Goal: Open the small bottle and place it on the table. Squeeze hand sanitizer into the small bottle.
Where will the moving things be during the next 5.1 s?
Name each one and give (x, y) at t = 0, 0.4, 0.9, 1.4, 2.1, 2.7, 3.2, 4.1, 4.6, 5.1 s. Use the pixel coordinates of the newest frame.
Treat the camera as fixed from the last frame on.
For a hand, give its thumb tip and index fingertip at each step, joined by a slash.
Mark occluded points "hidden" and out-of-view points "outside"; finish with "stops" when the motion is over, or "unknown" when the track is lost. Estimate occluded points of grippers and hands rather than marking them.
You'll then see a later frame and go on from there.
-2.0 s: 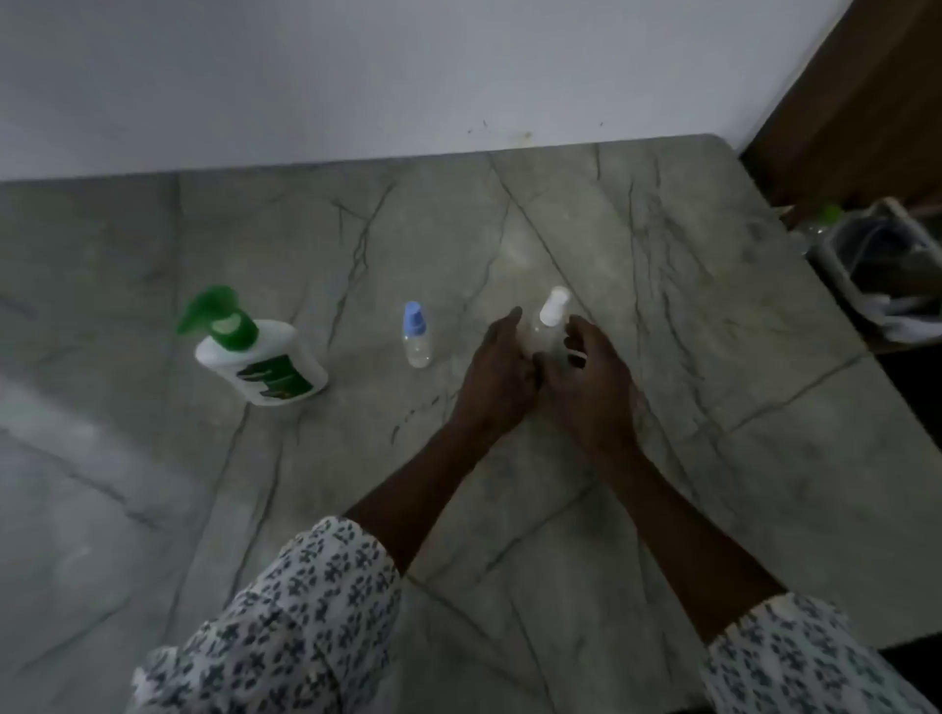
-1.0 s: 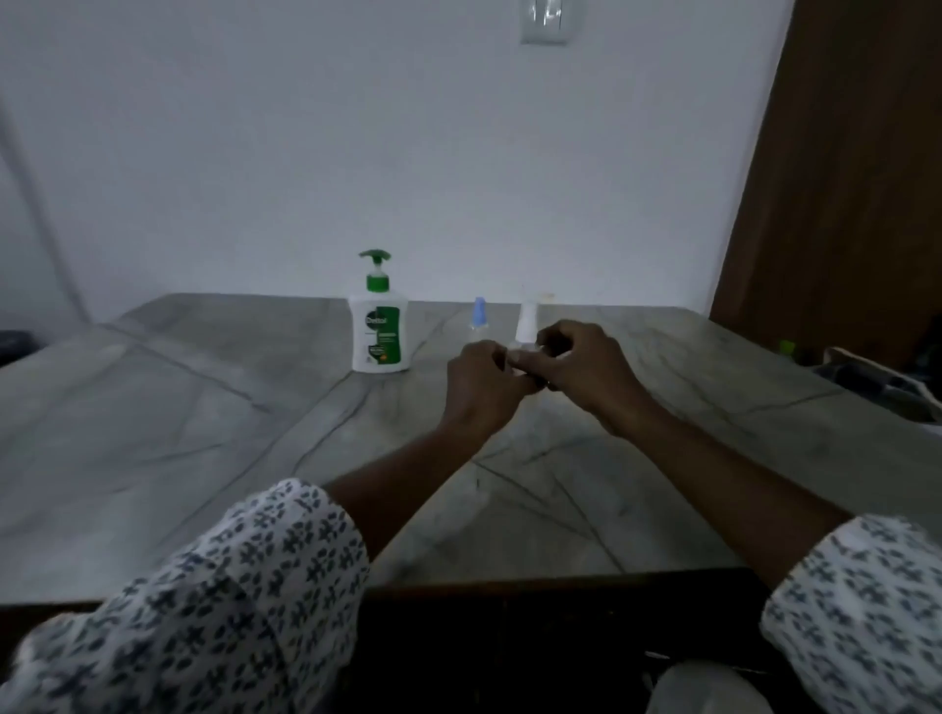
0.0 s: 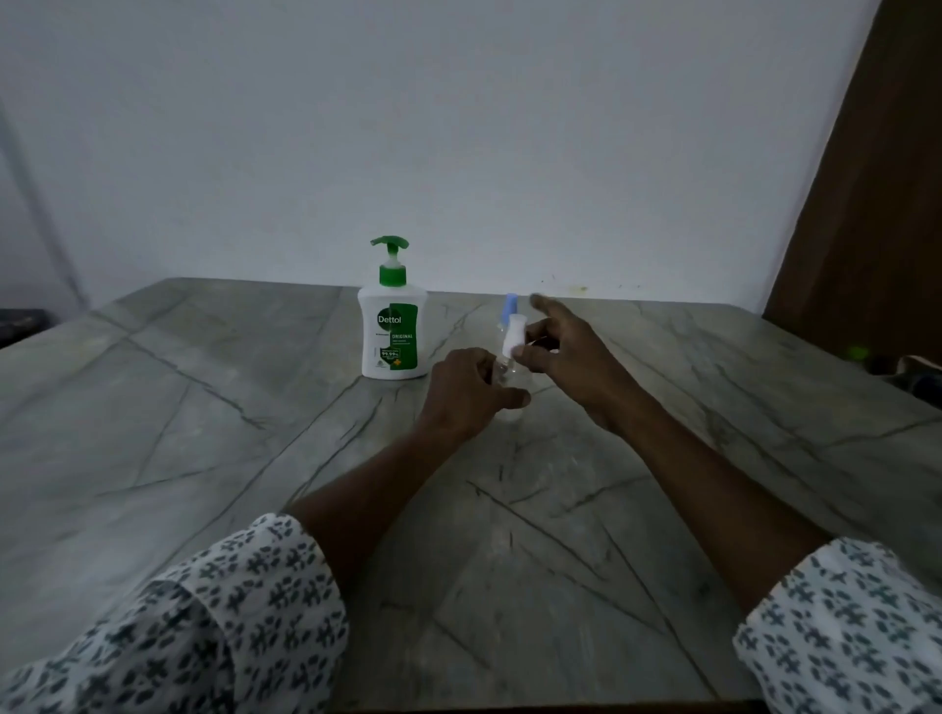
small clear plastic bottle: (511, 386) (515, 380) (514, 381) (517, 383) (517, 385) (519, 390) (520, 391) (527, 400) stops
white spray cap with tube: (514, 336) (521, 329) (520, 331) (522, 333) (572, 203) hidden hidden (512, 371) stops
white and green Dettol pump bottle: (393, 325) (393, 325) (393, 325) (393, 325) (393, 325) (393, 325) (393, 325) (393, 325) (394, 333) (397, 370)
left hand: (531, 398)/(501, 390) (535, 393)/(506, 385) (532, 395)/(509, 385) (533, 400)/(512, 388) (534, 398)/(511, 381) (537, 412)/(506, 375) (543, 414)/(500, 356) (393, 296)/(371, 298) (417, 341)/(379, 310) (426, 380)/(415, 334)
right hand: (510, 351)/(523, 302) (512, 345)/(531, 314) (503, 343)/(516, 343) (528, 346)/(523, 338) (557, 218)/(557, 218) (531, 380)/(528, 365) (539, 376)/(543, 338) (519, 413)/(525, 391) (518, 416)/(520, 383) (522, 390)/(531, 355)

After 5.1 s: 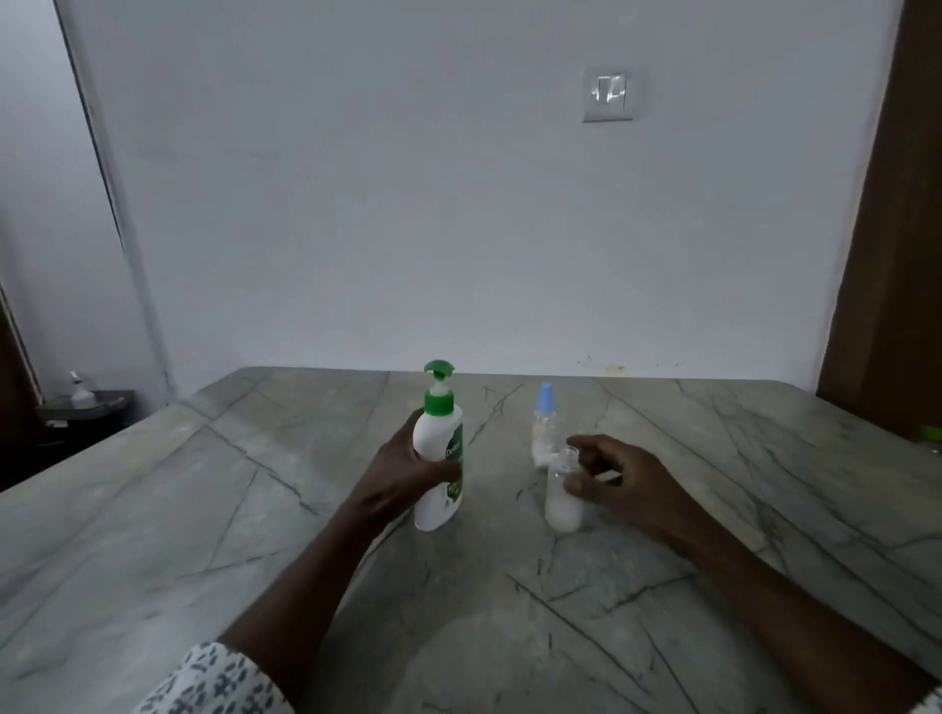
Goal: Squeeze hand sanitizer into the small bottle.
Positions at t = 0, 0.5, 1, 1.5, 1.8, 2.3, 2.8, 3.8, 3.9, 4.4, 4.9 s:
small clear plastic bottle: (564, 495) (562, 496) (562, 496) (562, 496) (559, 487) (557, 490) (554, 453) (540, 431) (546, 431) (559, 434) (556, 432)
white and green Dettol pump bottle: (439, 461) (446, 465) (450, 467) (459, 474) (457, 474) (453, 475) (456, 473) (466, 477) (460, 478) (450, 480) (449, 479)
left hand: (465, 472)/(455, 426) (484, 467)/(464, 423) (500, 460)/(477, 420) (493, 433)/(438, 340) (491, 420)/(458, 358) (423, 334)/(464, 358) (459, 350)/(494, 420) (496, 349)/(507, 427) (495, 353)/(504, 430) (502, 365)/(499, 438) (497, 363)/(498, 435)
right hand: (556, 482)/(564, 445) (425, 360)/(437, 360) (450, 360)/(456, 332) (573, 488)/(597, 426) (548, 496)/(560, 460) (547, 498)/(558, 466) (536, 462)/(549, 432) (526, 444)/(534, 415) (529, 440)/(535, 410) (540, 440)/(541, 403) (534, 441)/(533, 397)

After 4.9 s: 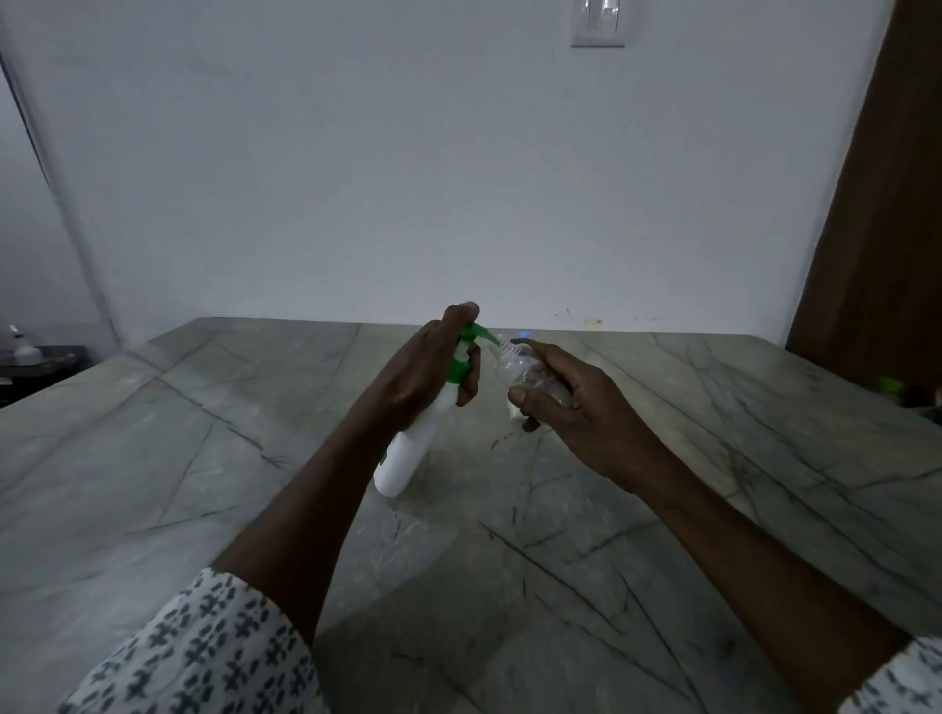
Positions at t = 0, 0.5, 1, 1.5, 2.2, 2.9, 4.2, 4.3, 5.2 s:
small clear plastic bottle: (536, 377) (535, 389) (519, 385) (528, 394) (532, 395) (529, 395) (542, 387) (540, 387) (532, 393)
left hand: (473, 304)/(474, 382) (472, 313)/(465, 390) (467, 305)/(471, 381) (470, 327)/(466, 390) (471, 329)/(468, 383) (462, 330)/(462, 387) (469, 315)/(485, 385) (468, 321)/(475, 383) (464, 331)/(469, 388)
right hand: (512, 387)/(512, 342) (507, 391)/(506, 364) (516, 386)/(510, 400) (519, 416)/(516, 404) (528, 425)/(520, 396) (524, 421)/(520, 395) (539, 414)/(535, 384) (539, 415)/(533, 385) (531, 422)/(529, 396)

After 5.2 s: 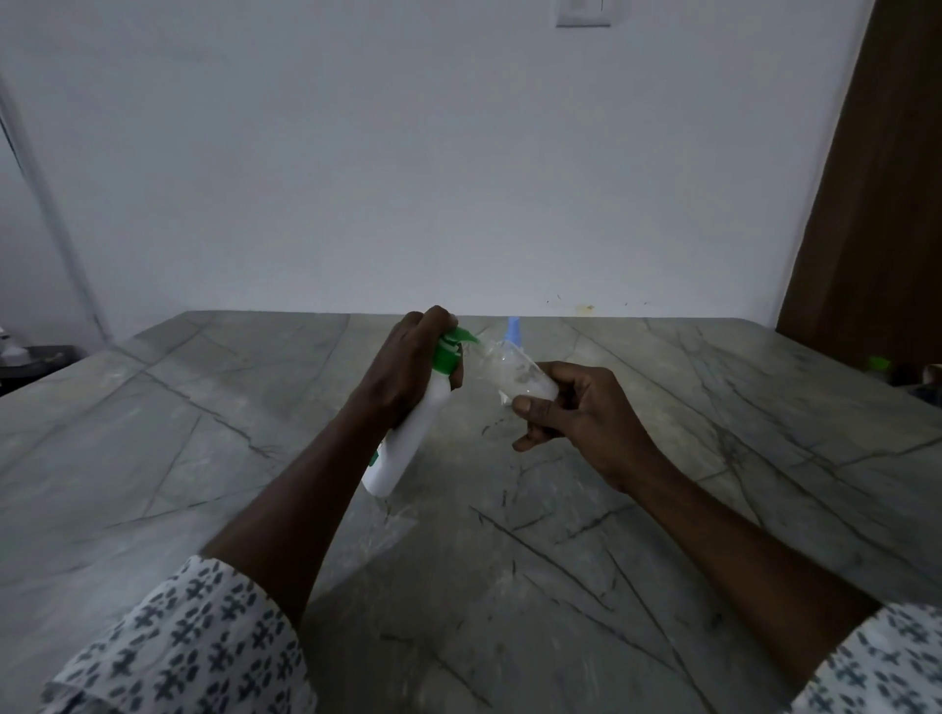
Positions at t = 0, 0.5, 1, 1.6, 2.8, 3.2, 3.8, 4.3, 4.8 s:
left hand: (450, 315)/(457, 372) (448, 316)/(456, 372) (458, 299)/(467, 367) (457, 295)/(466, 373) (461, 304)/(465, 378) (459, 312)/(461, 382) (459, 310)/(467, 379) (468, 303)/(470, 382) (468, 300)/(471, 382)

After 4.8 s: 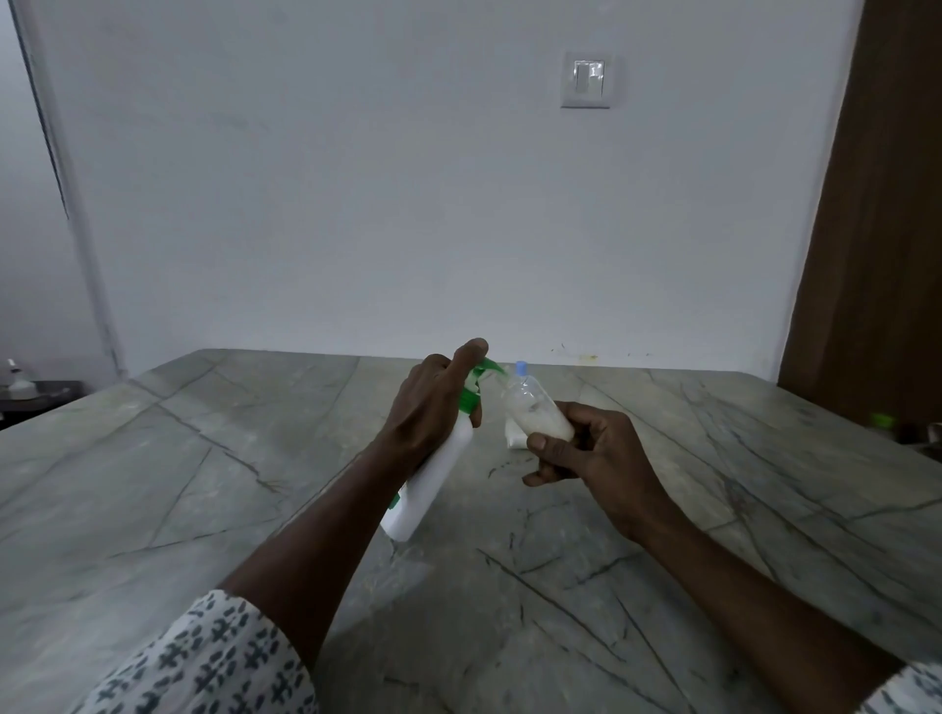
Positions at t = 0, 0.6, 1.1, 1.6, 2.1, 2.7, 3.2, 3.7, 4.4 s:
left hand: (480, 341)/(480, 420) (478, 345)/(477, 422) (462, 357)/(469, 419) (468, 357)/(471, 420) (478, 346)/(478, 423) (482, 343)/(480, 421) (476, 348)/(478, 421) (468, 359)/(470, 417) (467, 354)/(475, 415)

